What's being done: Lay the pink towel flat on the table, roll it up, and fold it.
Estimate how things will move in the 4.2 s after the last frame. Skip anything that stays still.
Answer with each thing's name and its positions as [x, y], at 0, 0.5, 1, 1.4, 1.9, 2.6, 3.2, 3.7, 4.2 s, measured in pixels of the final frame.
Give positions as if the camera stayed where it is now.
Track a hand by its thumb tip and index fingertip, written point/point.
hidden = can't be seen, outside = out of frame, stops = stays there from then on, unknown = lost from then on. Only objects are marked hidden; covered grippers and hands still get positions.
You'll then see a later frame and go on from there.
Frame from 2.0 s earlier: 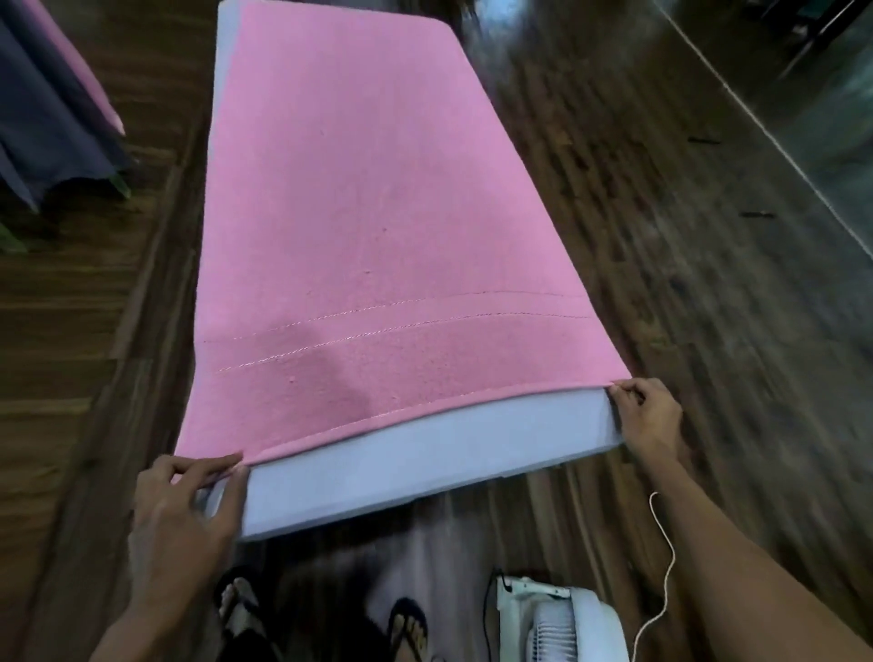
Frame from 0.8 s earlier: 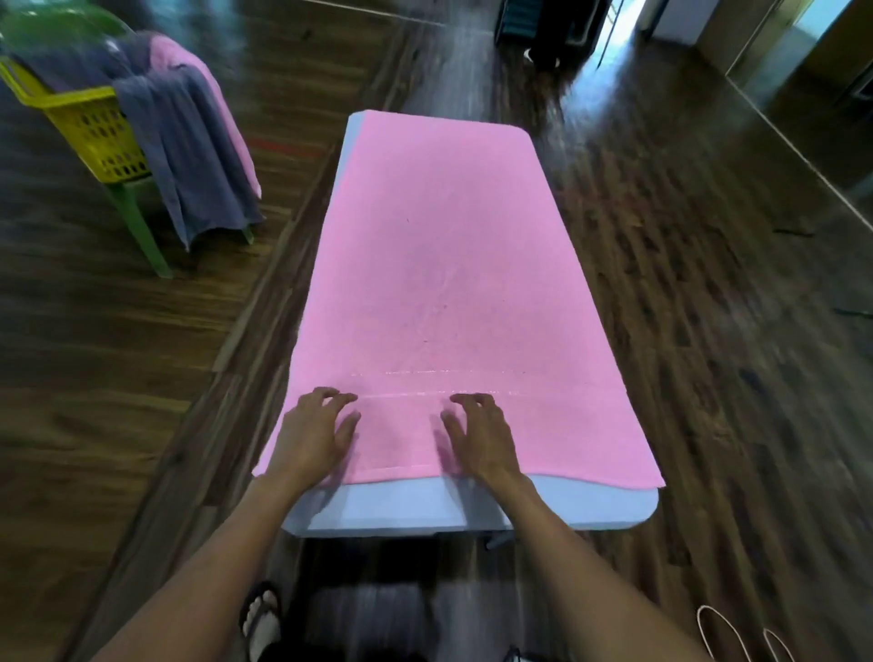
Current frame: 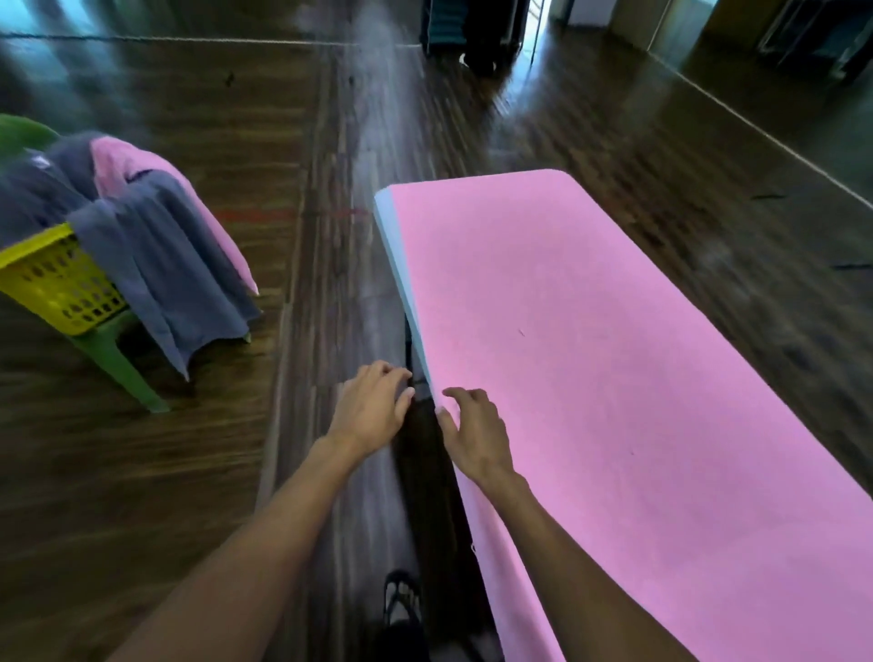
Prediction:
pink towel: [600, 403] [600, 403] [528, 276] [534, 287] [574, 395] [574, 395] [574, 395] [569, 406] [564, 395]
left hand: [410, 386]/[406, 371] [426, 215]/[423, 208] [409, 206]/[406, 190] [406, 215]/[400, 201] [477, 398]/[469, 388] outside outside outside outside
right hand: [442, 407]/[444, 391] [436, 239]/[444, 233] [408, 227]/[423, 218] [414, 235]/[427, 228] [500, 381]/[511, 361] outside/[680, 629] outside outside outside

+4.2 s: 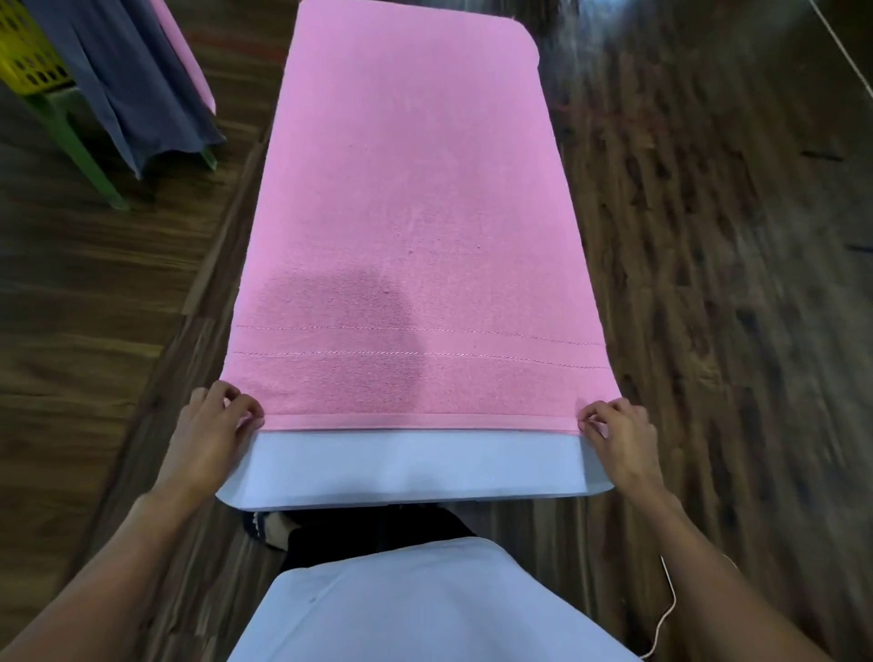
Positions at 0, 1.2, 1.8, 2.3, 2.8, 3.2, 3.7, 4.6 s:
left hand: [251, 425]/[252, 420] [243, 416]/[249, 408] [230, 433]/[251, 412] [236, 413]/[242, 396] [226, 421]/[241, 397] [235, 383]/[242, 376] [244, 398]/[253, 374] [248, 395]/[249, 372]
right hand: [585, 427]/[585, 423] [594, 418]/[589, 411] [606, 422]/[592, 415] [600, 411]/[601, 400] [606, 404]/[596, 397] [603, 385]/[598, 383] [594, 389]/[594, 378] [588, 393]/[590, 379]

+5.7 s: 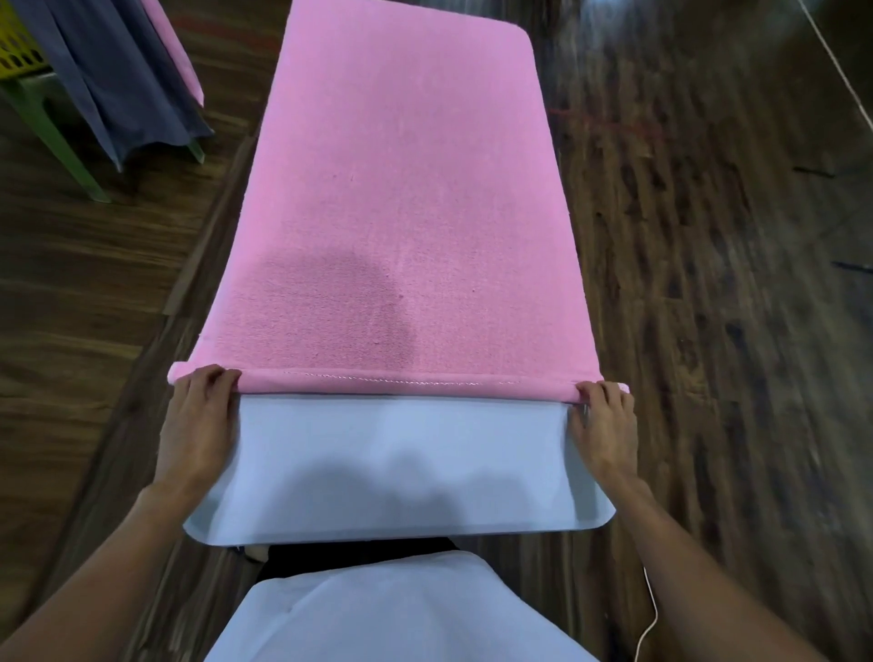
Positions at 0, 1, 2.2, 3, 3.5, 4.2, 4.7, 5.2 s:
left hand: [227, 399]/[228, 376] [227, 385]/[229, 369] [235, 394]/[237, 366] [223, 369]/[228, 361] [226, 378]/[236, 357] [234, 380]/[237, 357] [227, 394]/[241, 367] [237, 381]/[240, 357]
right hand: [580, 407]/[581, 394] [583, 393]/[585, 382] [581, 400]/[580, 379] [592, 386]/[585, 378] [581, 390]/[574, 374] stops

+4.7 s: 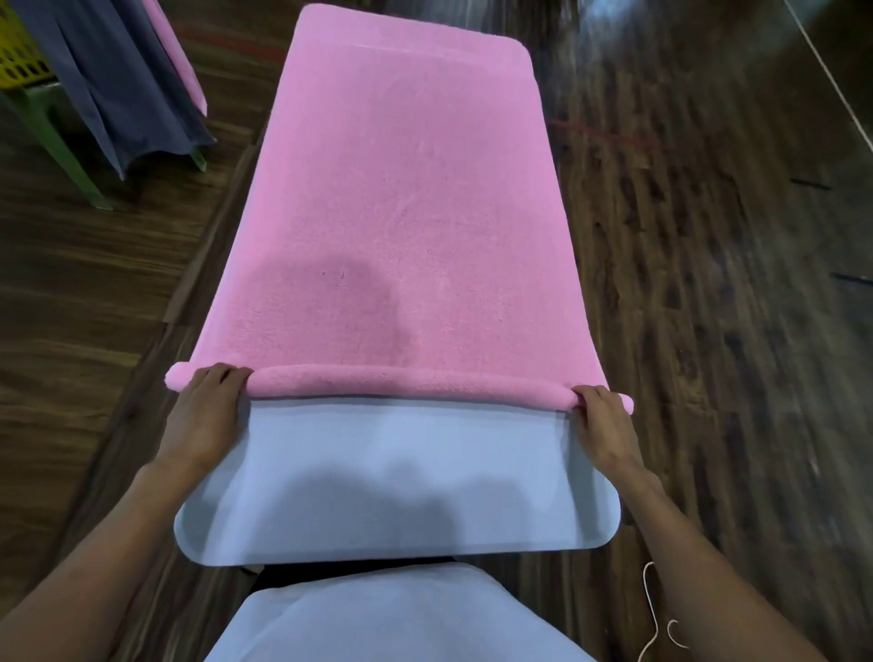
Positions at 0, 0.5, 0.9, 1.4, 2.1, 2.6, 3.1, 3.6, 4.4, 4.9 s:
pink towel: [406, 235] [406, 238] [408, 234] [408, 236] [406, 243] stops
left hand: [227, 407]/[241, 380] [237, 394]/[241, 370] [234, 395]/[247, 364] [232, 371]/[247, 357] [228, 402]/[252, 379] [243, 393]/[248, 368] [229, 407]/[250, 377] [239, 390]/[244, 369] [241, 373]/[255, 360] [245, 385]/[257, 352]
right hand: [584, 409]/[575, 393] [579, 406]/[576, 391] [575, 400]/[570, 388] [584, 393]/[576, 385] [578, 409]/[569, 393] [572, 404]/[572, 388] [575, 409]/[571, 394] [575, 401]/[574, 388] [579, 393]/[577, 382] [569, 398]/[571, 379]

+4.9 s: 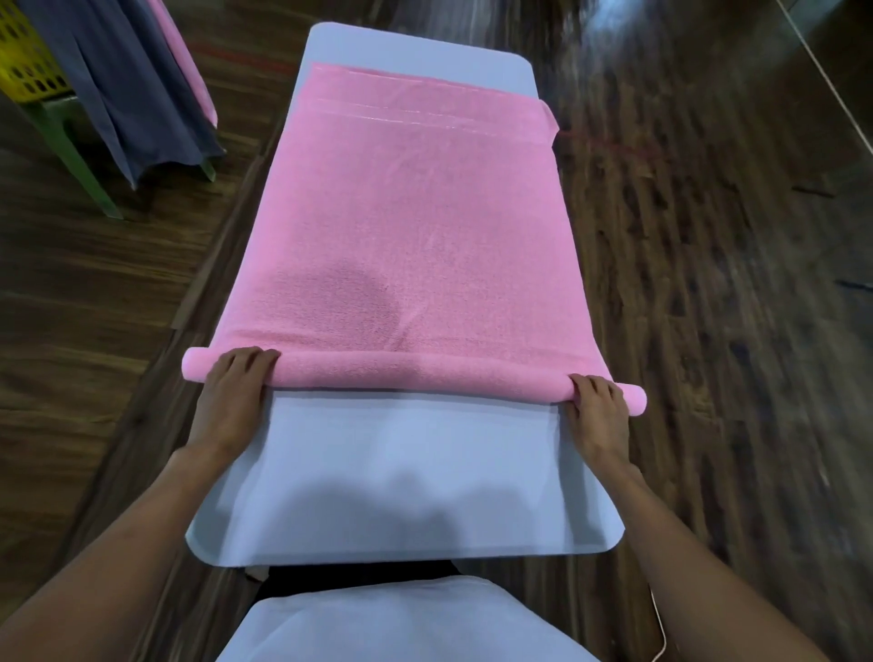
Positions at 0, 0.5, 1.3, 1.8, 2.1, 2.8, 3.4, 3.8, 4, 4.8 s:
pink towel: [416, 255] [415, 264] [415, 277] [418, 270] [416, 267] [418, 273] [414, 290] [416, 283] [418, 278] [419, 286]
left hand: [253, 390]/[266, 357] [251, 372]/[267, 357] [230, 412]/[263, 383] [276, 388]/[270, 358] [263, 384]/[274, 358] [274, 387]/[278, 350] [248, 395]/[273, 368] [276, 390]/[277, 359] [265, 382]/[279, 349] [275, 385]/[280, 349]
right hand: [574, 404]/[576, 386] [591, 396]/[584, 380] [579, 421]/[571, 404] [567, 415]/[572, 396] [571, 403]/[573, 394] [563, 414]/[571, 389] [570, 414]/[566, 397] [553, 418]/[566, 399] stops

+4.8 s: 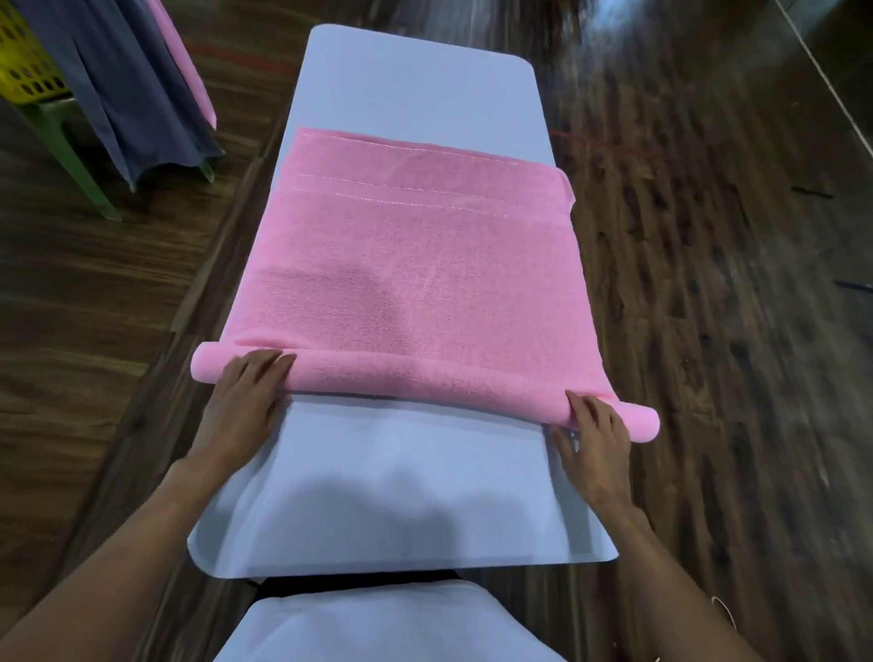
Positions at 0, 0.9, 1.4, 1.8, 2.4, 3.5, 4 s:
pink towel: [423, 292] [423, 300] [421, 315] [426, 310] [425, 323] [425, 329] [429, 321]
left hand: [278, 393]/[284, 357] [282, 399]/[283, 363] [263, 407]/[282, 383] [275, 382]/[284, 363] [277, 406]/[287, 383] [287, 389]/[300, 365] [295, 399]/[296, 360]
right hand: [558, 427]/[571, 400] [554, 434]/[569, 402] [569, 424]/[567, 403] [560, 426]/[571, 400] [566, 421]/[564, 401] [563, 404]/[563, 387] [555, 411]/[567, 381]

